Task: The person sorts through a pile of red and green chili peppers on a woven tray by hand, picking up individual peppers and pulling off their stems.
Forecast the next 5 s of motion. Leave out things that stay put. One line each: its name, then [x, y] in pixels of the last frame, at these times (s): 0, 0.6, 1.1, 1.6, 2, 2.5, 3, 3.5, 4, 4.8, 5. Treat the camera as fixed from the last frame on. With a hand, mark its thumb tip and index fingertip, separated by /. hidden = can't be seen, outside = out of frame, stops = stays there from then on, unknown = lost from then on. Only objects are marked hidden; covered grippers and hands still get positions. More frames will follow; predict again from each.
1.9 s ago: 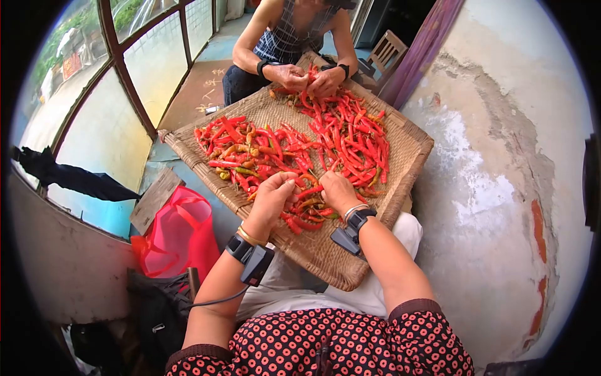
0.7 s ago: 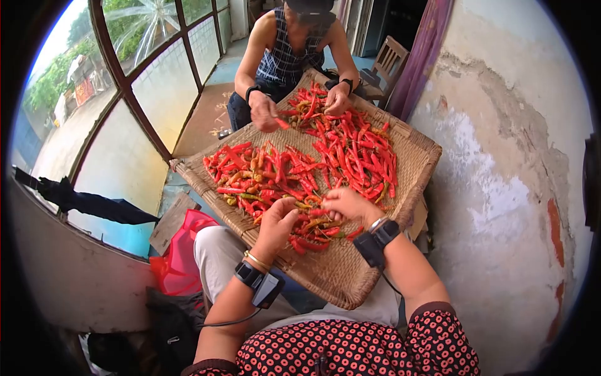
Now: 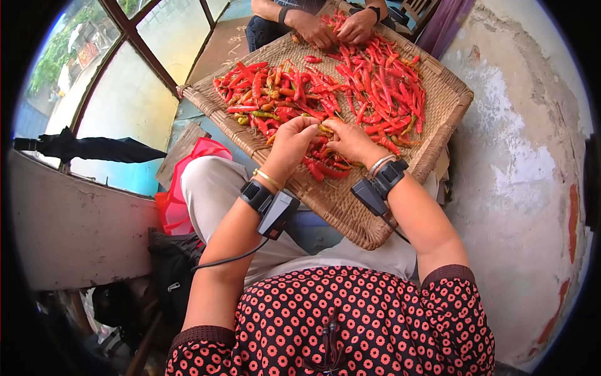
left hand: [315, 125]/[319, 123] [313, 118]/[316, 117] [323, 137]/[320, 136] [316, 135]/[314, 131] [314, 130]/[314, 122] [314, 133]/[313, 126] [316, 127]/[319, 116] [312, 124]/[310, 118] stops
right hand: [325, 145]/[325, 132] [322, 146]/[324, 136] [349, 112]/[350, 119] [335, 129]/[341, 122] [333, 130]/[339, 129] [323, 113]/[327, 104] [341, 127]/[333, 130] [330, 115]/[339, 114] [348, 82]/[347, 89] [360, 103]/[359, 99] [366, 115]/[362, 105]

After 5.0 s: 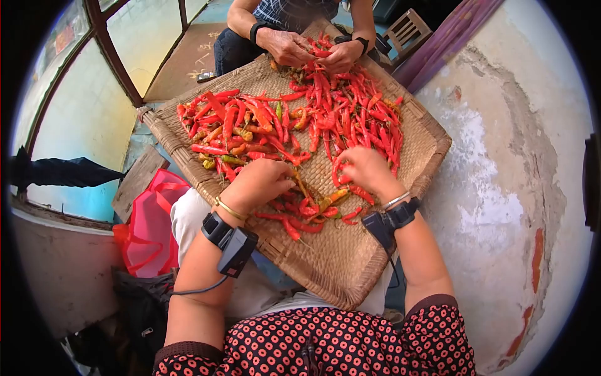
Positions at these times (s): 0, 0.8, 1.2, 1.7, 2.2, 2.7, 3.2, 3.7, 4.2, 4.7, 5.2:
long yellow-orange chili pepper: hidden hidden hidden [334, 161] [327, 150] [334, 146] [332, 93] stops
wrinkled orange chili pepper: hidden hidden hidden hidden hidden hidden [334, 145] [348, 151] [350, 115] stops
curved red chili pepper: hidden hidden hidden hidden hidden hidden [342, 181] [342, 181] [337, 186] [351, 155] hidden
orange chili pepper: hidden hidden hidden hidden hidden [331, 198] [331, 198] [331, 198] [331, 198] [331, 198] [335, 177]
left hand: [289, 184]/[288, 175] [289, 185]/[287, 177] [289, 185]/[287, 178] [288, 188]/[287, 179] [340, 171]/[335, 159] [337, 149]/[336, 149] [328, 146]/[324, 154] [321, 152]/[316, 148] [318, 192]/[319, 182] [334, 162]/[335, 157] [327, 209]/[324, 197]
right hand: [346, 168]/[342, 156] [341, 195]/[340, 186] [323, 209]/[323, 200] [338, 177]/[340, 173] [342, 170]/[345, 166] [345, 162]/[344, 160] [390, 118]/[389, 110] [359, 152]/[357, 151] [346, 156]/[346, 149] [362, 143]/[363, 138] [356, 145]/[358, 142]

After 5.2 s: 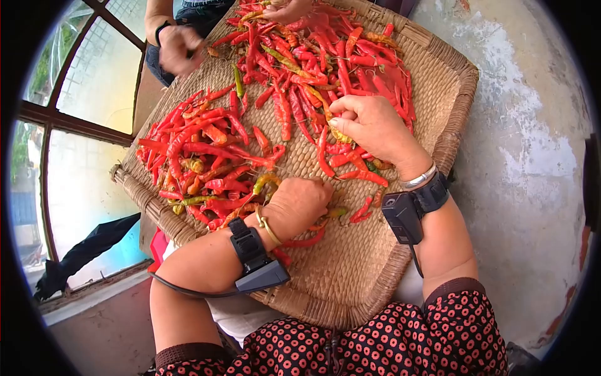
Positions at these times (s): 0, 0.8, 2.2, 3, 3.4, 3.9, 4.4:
orange chili pepper: [317, 176] [306, 128] hidden hidden hidden hidden hidden
small green chili pepper: [337, 212] [337, 212] [333, 169] [338, 86] stops
left hand: [325, 211]/[316, 199] [314, 139]/[316, 140] [335, 180]/[331, 178] [269, 166]/[267, 154] [302, 165]/[295, 157] [306, 177]/[304, 167] [312, 193]/[319, 173]
right hand: [333, 124]/[337, 115] [324, 149]/[331, 144] [342, 102]/[343, 97] [337, 110]/[339, 104] [308, 160]/[307, 145] [326, 129]/[319, 130] [344, 93]/[346, 90]

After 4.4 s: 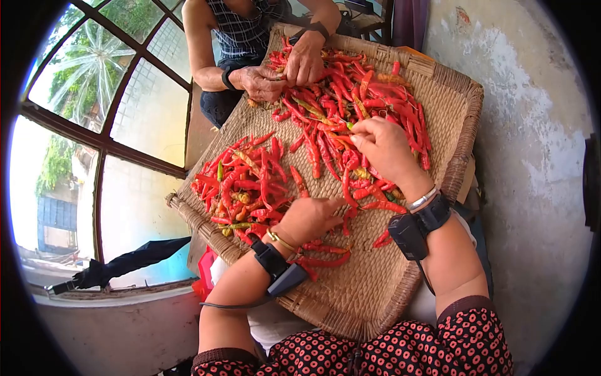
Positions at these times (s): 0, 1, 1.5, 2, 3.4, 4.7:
slender green chili pepper: [220, 171] [220, 171] [252, 173] [280, 181] [353, 144] [353, 144]
left hand: [336, 221]/[342, 204] [260, 184]/[240, 167] [297, 200]/[292, 186] [324, 216]/[320, 206] [317, 215]/[312, 200] [308, 217]/[306, 218]
right hand: [352, 137]/[354, 134] [351, 144]/[353, 142] [344, 159]/[346, 153] [317, 198]/[300, 175] [316, 189]/[320, 171] [339, 204]/[336, 197]

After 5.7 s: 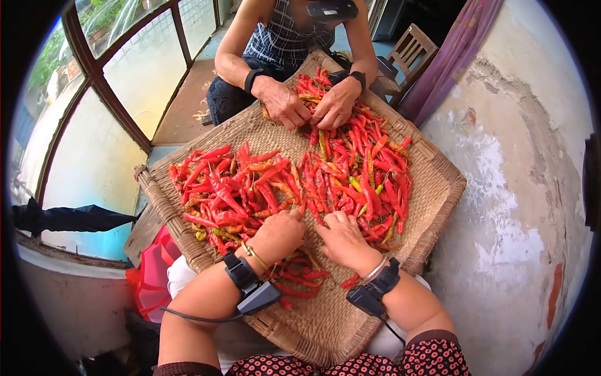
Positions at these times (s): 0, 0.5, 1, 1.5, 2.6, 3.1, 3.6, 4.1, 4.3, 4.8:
red-orange chili pepper: hidden hidden hidden hidden [316, 203] [320, 182] [358, 189] hidden hidden hidden
left hand: [298, 238]/[295, 232] [297, 242]/[294, 230] [296, 242]/[292, 237] [296, 235]/[293, 235] [307, 232]/[309, 224] [319, 215]/[325, 205] [306, 230]/[309, 210] [296, 246]/[292, 243] [303, 239]/[299, 237] [314, 230]/[306, 221]
right hand: [322, 243]/[323, 234] [340, 221]/[343, 221] [318, 229]/[320, 214] [323, 222]/[325, 215] [344, 198]/[344, 191] [315, 222]/[311, 222] [366, 207]/[368, 211] [323, 247]/[321, 231] [319, 246]/[320, 230] [354, 202]/[351, 200]

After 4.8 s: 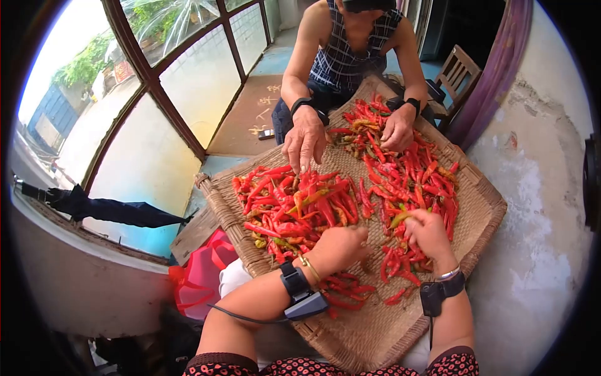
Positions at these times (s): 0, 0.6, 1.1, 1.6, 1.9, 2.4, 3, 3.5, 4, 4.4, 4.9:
small red chili pepper: hidden [357, 242] [374, 240] hidden hidden hidden hidden hidden hidden hidden hidden
left hand: [368, 246]/[361, 238] [355, 269]/[354, 265] [372, 249]/[368, 241] [333, 220]/[331, 205] [322, 216]/[319, 208] [375, 266]/[375, 261] [357, 245]/[359, 230] [361, 268]/[358, 263] [379, 273]/[384, 265] [352, 216]/[347, 206] [351, 226]/[354, 218]
right hand: [406, 223]/[403, 221] [378, 244]/[379, 233] [382, 240]/[380, 234] [400, 218]/[398, 205] [385, 236]/[383, 224] [376, 247]/[369, 231] [390, 235]/[378, 243] [424, 205]/[408, 214] [379, 254]/[365, 243] [416, 219]/[410, 221] [378, 242]/[375, 227]

